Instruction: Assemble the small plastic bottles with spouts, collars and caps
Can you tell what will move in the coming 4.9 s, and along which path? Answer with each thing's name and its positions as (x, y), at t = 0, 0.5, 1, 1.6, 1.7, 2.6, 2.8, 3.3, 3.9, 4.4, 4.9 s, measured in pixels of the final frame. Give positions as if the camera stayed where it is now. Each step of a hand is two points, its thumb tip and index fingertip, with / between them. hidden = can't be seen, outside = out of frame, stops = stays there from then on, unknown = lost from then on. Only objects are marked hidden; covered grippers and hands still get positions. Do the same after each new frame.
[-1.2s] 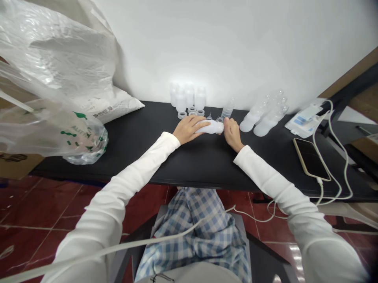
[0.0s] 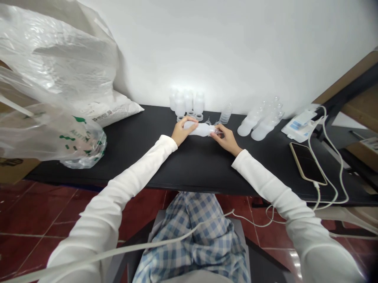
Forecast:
frosted plastic bottle with spout and collar: (198, 129) (187, 117) (189, 121) (192, 123) (193, 123) (193, 126) stops
clear plastic cap: (227, 110) (227, 110) (228, 114) (228, 117) (227, 117) (215, 123) (213, 124) (209, 129) stops
left hand: (198, 124)/(196, 123) (176, 112)/(179, 118) (180, 113)/(182, 119) (184, 115)/(186, 120) (185, 115)/(186, 120) (188, 116)/(188, 122) (187, 116)/(188, 122) (186, 119)/(188, 124) (184, 117)/(187, 123) stops
right hand: (210, 133)/(212, 132) (225, 117)/(221, 109) (229, 115)/(228, 106) (224, 118)/(227, 114) (224, 119)/(229, 112) (211, 128)/(216, 118) (210, 129)/(213, 118) (210, 133)/(205, 132) (207, 135)/(204, 126) (207, 135)/(205, 125) (210, 131)/(208, 126)

